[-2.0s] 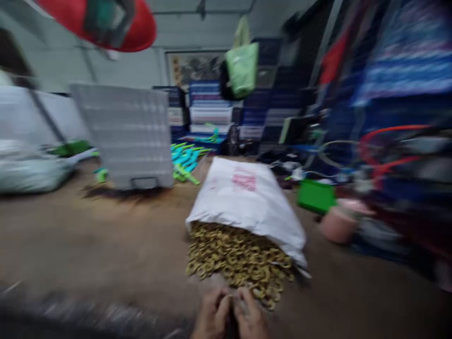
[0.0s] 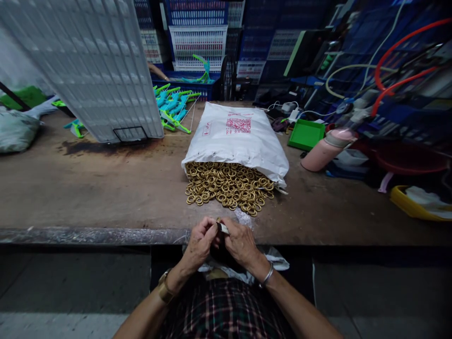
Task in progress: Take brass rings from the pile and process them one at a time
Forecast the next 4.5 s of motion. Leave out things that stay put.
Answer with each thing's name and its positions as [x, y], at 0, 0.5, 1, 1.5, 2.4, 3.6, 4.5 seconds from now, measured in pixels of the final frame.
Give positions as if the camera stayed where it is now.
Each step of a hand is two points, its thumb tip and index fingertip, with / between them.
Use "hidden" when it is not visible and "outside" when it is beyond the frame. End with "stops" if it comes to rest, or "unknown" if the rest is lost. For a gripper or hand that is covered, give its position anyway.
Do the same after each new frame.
small white-handled snips: [224, 228] [229, 216] [221, 198] [226, 209] [228, 216] [223, 208] [223, 203]
bunch of brass rings: hidden hidden [204, 235] hidden hidden hidden [198, 227]
brass ring: [218, 223] [228, 238] hidden hidden hidden hidden hidden
brass ring: hidden hidden hidden [218, 210] [216, 220] [215, 225] hidden
left hand: [218, 224]/[218, 230] [226, 236]/[225, 245] [207, 227]/[210, 227] [210, 211]/[211, 212] [216, 220]/[216, 228] [211, 225]/[214, 233] [204, 211]/[204, 212]
right hand: [229, 232]/[220, 229] [233, 221]/[227, 218] [225, 199]/[224, 198] [222, 210]/[218, 208] [219, 215]/[219, 222] [225, 213]/[221, 210] [220, 203]/[219, 203]

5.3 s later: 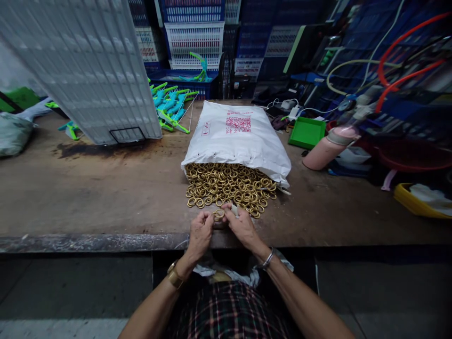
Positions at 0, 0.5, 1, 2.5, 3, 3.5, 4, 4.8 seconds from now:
small white-handled snips: [234, 210] [230, 212] [229, 214] [223, 216] [224, 220] [222, 216] [223, 216] [217, 225]
brass ring: [218, 215] [219, 218] [219, 218] [212, 223] stops
left hand: [215, 213]/[213, 220] [218, 216]/[219, 221] [219, 219]/[218, 228] [207, 217]/[210, 227] [210, 223]/[209, 224] [213, 223]/[214, 226] [210, 222]/[211, 226] [209, 222]/[208, 226]
right hand: [225, 209]/[222, 211] [221, 211]/[223, 224] [221, 214]/[220, 220] [214, 217]/[214, 231] [215, 219]/[214, 224] [213, 216]/[217, 230] [214, 216]/[216, 225] [221, 229]/[213, 226]

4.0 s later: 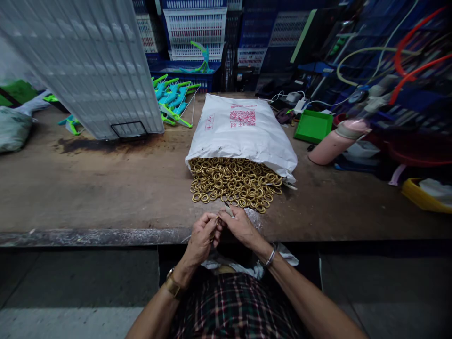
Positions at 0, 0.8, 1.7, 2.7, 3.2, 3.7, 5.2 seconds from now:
small white-handled snips: [230, 211] [223, 220] [214, 198] [229, 208] [232, 213] [222, 219] [218, 195]
bunch of brass rings: hidden hidden [201, 236] [207, 224] hidden hidden [205, 235]
left hand: [217, 217]/[217, 221] [216, 217]/[215, 221] [205, 217]/[204, 224] [217, 215]/[217, 218] [218, 217]/[217, 223] [217, 216]/[215, 224] [210, 214]/[207, 221]
right hand: [221, 212]/[223, 220] [228, 224]/[219, 221] [218, 201]/[214, 194] [219, 208]/[222, 220] [225, 213]/[222, 218] [228, 223]/[219, 220] [221, 196]/[220, 194]

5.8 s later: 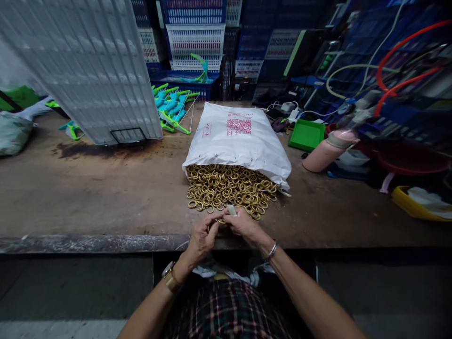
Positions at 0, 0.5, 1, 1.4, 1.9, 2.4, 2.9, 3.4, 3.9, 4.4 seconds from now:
small white-handled snips: [231, 210] [231, 219] [235, 220] [228, 228] [223, 227] [208, 210] [214, 212] [227, 221] stops
brass ring: [222, 221] [222, 226] [224, 227] [223, 227] [220, 234] hidden hidden hidden hidden hidden
left hand: [218, 223]/[223, 216] [222, 225]/[222, 230] [224, 227]/[222, 233] [223, 226]/[220, 232] [222, 233]/[219, 242] [205, 227]/[206, 226] [201, 222]/[200, 229] [214, 224]/[213, 230] [217, 227]/[217, 232] [216, 227]/[215, 234]
right hand: [222, 218]/[222, 218] [223, 220]/[228, 229] [228, 220]/[229, 230] [232, 234]/[225, 234] [229, 231]/[222, 228] [212, 212]/[210, 209] [218, 215]/[214, 211] [218, 220]/[219, 225] [219, 220]/[221, 231] [224, 221]/[223, 228]

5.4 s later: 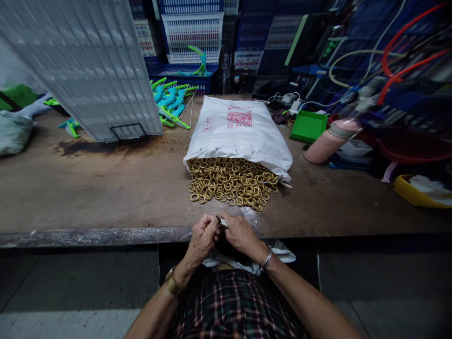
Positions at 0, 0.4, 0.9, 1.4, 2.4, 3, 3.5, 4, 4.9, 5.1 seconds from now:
small white-handled snips: [223, 222] [232, 205] [231, 201] [230, 217] [232, 210] [224, 220] [228, 212] [239, 202] [231, 211] [231, 212]
bunch of brass rings: hidden [210, 237] [206, 232] hidden hidden hidden hidden [209, 231] [209, 224] [209, 226]
left hand: [218, 219]/[216, 227] [214, 218]/[216, 226] [211, 215]/[212, 221] [222, 214]/[222, 217] [222, 218]/[221, 225] [219, 217]/[217, 224] [220, 221]/[217, 229] [214, 214]/[215, 214] [222, 218]/[223, 223] [222, 218]/[222, 225]
right hand: [228, 227]/[220, 223] [235, 208]/[232, 205] [233, 203]/[233, 200] [227, 217]/[225, 215] [225, 211]/[225, 219] [229, 225]/[223, 223] [234, 217]/[229, 215] [243, 204]/[240, 201] [223, 212]/[226, 223] [222, 213]/[225, 220]

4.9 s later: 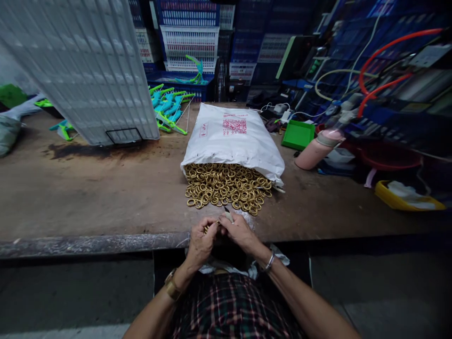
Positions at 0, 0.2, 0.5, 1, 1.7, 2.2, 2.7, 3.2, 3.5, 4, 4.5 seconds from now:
small white-handled snips: [228, 216] [227, 216] [229, 216] [222, 225] [222, 218] [217, 200] [232, 205] [222, 204] [227, 206] [227, 208] [231, 207]
bunch of brass rings: [206, 229] [206, 231] [207, 235] [208, 241] [204, 241] [200, 240] [202, 234] [203, 237] [205, 230] [208, 219] [216, 231]
left hand: [219, 222]/[220, 227] [219, 222]/[219, 229] [218, 224]/[217, 231] [215, 221]/[213, 227] [216, 229]/[213, 236] [207, 223]/[207, 222] [206, 219]/[206, 224] [211, 219]/[210, 219] [213, 209]/[212, 210] [221, 212]/[220, 217] [223, 215]/[221, 220]
right hand: [220, 216]/[223, 228] [219, 218]/[222, 225] [220, 217]/[221, 226] [223, 228]/[219, 230] [227, 222]/[222, 220] [218, 200]/[218, 198] [228, 205]/[226, 206] [224, 207]/[221, 208] [224, 207]/[221, 208] [220, 208]/[223, 214] [225, 207]/[225, 214]

